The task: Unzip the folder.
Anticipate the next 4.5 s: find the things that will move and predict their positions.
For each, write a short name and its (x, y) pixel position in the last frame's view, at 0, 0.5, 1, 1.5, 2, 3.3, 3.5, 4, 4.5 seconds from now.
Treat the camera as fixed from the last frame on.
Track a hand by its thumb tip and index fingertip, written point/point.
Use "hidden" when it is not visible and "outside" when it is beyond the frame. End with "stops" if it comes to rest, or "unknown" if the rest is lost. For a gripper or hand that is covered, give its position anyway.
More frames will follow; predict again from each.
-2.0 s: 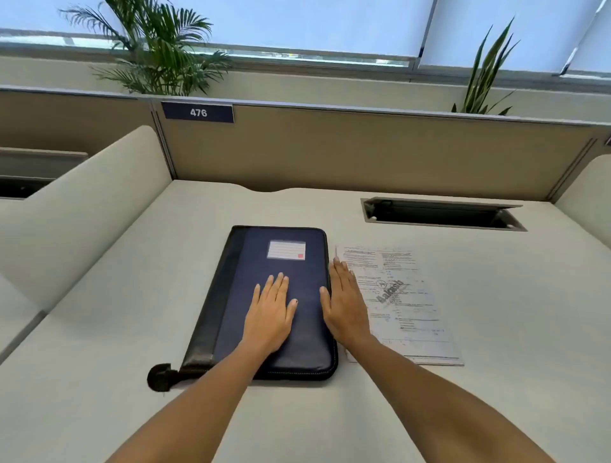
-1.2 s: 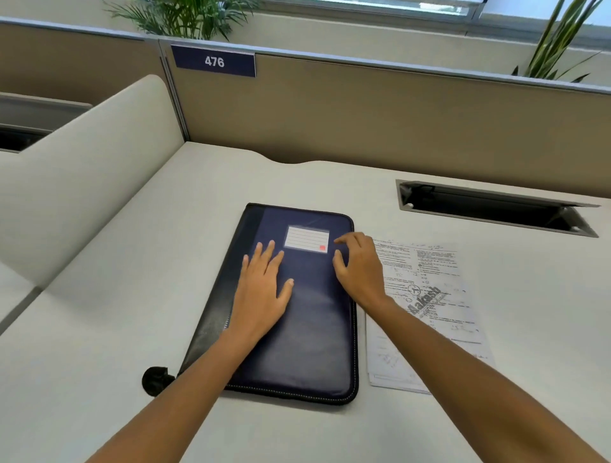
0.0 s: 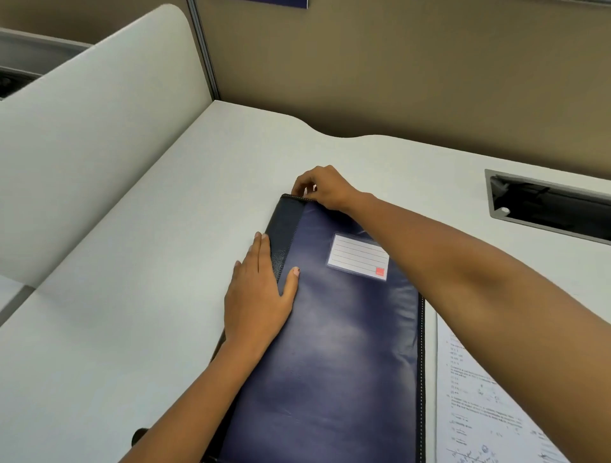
navy zip folder with clear sleeves: (325, 339) (326, 332) (326, 333) (326, 329) (324, 326) (327, 341) (328, 339) (326, 351) (317, 361)
left hand: (296, 268)/(264, 232) (298, 268)/(262, 233) (296, 269)/(261, 236) (300, 275)/(285, 236) (298, 275)/(286, 237) (296, 273)/(285, 239) (296, 273)/(286, 240) (302, 277)/(287, 241) (355, 421)/(338, 344)
right hand: (310, 196)/(298, 198) (304, 193)/(302, 196) (323, 196)/(323, 198) (323, 195)/(312, 198) (364, 205)/(359, 208) (435, 325)/(433, 316) (435, 361)/(433, 352) outside outside

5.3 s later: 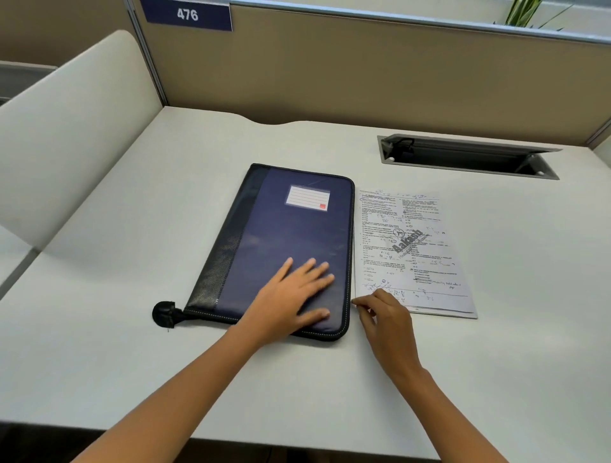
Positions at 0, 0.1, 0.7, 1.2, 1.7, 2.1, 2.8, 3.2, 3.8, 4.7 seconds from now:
left hand: (328, 311)/(331, 271) (336, 331)/(342, 286) (345, 330)/(347, 291) (346, 302)/(349, 272) (242, 267)/(229, 253) (234, 283)/(213, 281) (235, 280)/(212, 285) (236, 280)/(210, 290) (217, 306)/(210, 303) (231, 332)/(224, 339)
right hand: (359, 309)/(355, 306) (359, 308)/(354, 304) (368, 323)/(362, 320) (346, 349)/(343, 342) (347, 348)/(345, 341) (317, 344)/(315, 343) (242, 344)/(237, 349) (235, 348)/(229, 348) (257, 333)/(245, 322) (260, 317)/(253, 293)

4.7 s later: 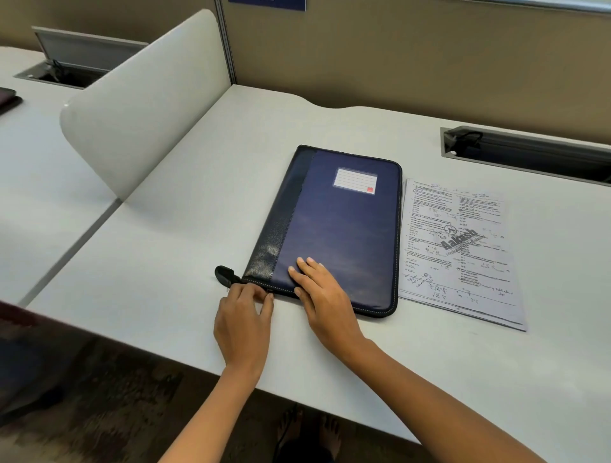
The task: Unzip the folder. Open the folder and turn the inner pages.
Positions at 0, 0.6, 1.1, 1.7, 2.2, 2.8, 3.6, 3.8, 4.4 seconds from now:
navy zip folder with clear sleeves: (332, 227) (334, 227) (332, 227) (332, 227) (331, 219) (305, 215) (289, 219) (295, 220) (294, 221)
left hand: (271, 296)/(265, 300) (227, 298)/(221, 303) (235, 288)/(220, 282) (319, 298)/(306, 248) (297, 281)/(298, 235) (254, 237)/(263, 256) (206, 245)/(231, 250) (221, 248)/(239, 260) (241, 232)/(247, 267)
right hand: (299, 287)/(295, 264) (317, 296)/(300, 270) (307, 292)/(302, 271) (398, 281)/(401, 273) (413, 246)/(406, 232) (332, 262)/(333, 235) (361, 283)/(373, 252) (366, 284)/(379, 254) (366, 277)/(373, 255)

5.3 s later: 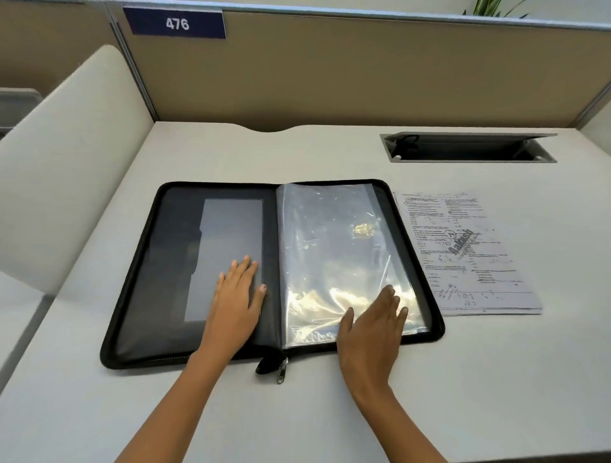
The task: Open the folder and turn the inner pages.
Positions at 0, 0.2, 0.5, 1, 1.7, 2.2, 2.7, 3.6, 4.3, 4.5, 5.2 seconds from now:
left hand: (261, 284)/(255, 259) (256, 265)/(257, 251) (252, 225)/(264, 239) (264, 251)/(277, 258) (238, 210)/(267, 236) (192, 259)/(193, 263) (190, 249)/(182, 234) (197, 249)/(208, 253) (175, 257)/(167, 258) (175, 249)/(175, 255) (349, 267)/(335, 234)
right hand: (356, 310)/(390, 288) (349, 308)/(359, 272) (307, 308)/(293, 256) (369, 313)/(390, 284) (239, 294)/(243, 270) (335, 308)/(340, 279) (349, 317)/(399, 303) (297, 316)/(303, 280) (352, 315)/(396, 301) (352, 312)/(395, 295) (396, 293)/(417, 269)

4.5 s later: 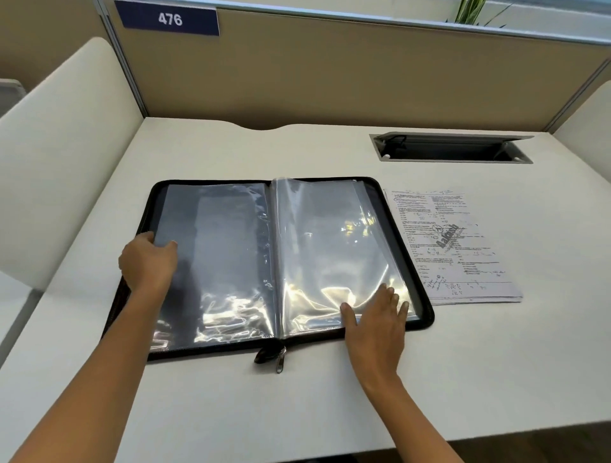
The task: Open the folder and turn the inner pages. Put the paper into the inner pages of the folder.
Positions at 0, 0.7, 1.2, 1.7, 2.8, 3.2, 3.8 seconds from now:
stack of printed paper sheets: (449, 242) (449, 242) (449, 242) (448, 240) (489, 164) (510, 164) (521, 180)
left hand: (170, 243)/(170, 248) (344, 259)/(330, 228) (377, 265)/(363, 232) (434, 274)/(418, 253) (430, 176)/(420, 174) (444, 151)/(442, 149) (462, 164)/(460, 159)
right hand: (347, 302)/(388, 285) (389, 284)/(408, 260) (472, 254)/(509, 253) (461, 246)/(490, 248) (534, 180)/(536, 174) (539, 184)/(550, 181) (547, 202)/(561, 196)

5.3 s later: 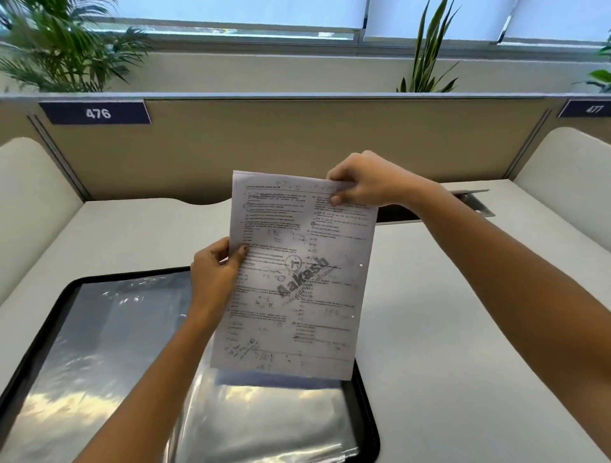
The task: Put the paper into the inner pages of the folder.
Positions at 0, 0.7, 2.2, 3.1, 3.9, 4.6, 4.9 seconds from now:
navy zip folder with clear sleeves: (186, 377) (186, 377) (186, 377) (192, 347) (192, 340) (194, 343) (190, 338)
stack of printed paper sheets: (298, 275) (298, 214) (291, 210) (294, 206) (275, 196) (278, 212) (272, 220)
left hand: (244, 241)/(248, 233) (249, 291)/(242, 266) (241, 275)/(241, 267) (243, 267)/(236, 257) (243, 265)/(244, 264) (242, 269)/(244, 267) (242, 261)/(243, 253)
right hand: (330, 200)/(332, 201) (351, 229)/(354, 224) (338, 231)/(341, 224) (340, 231)/(345, 225) (328, 205)/(330, 200) (325, 198)/(324, 194) (315, 195)/(313, 193)

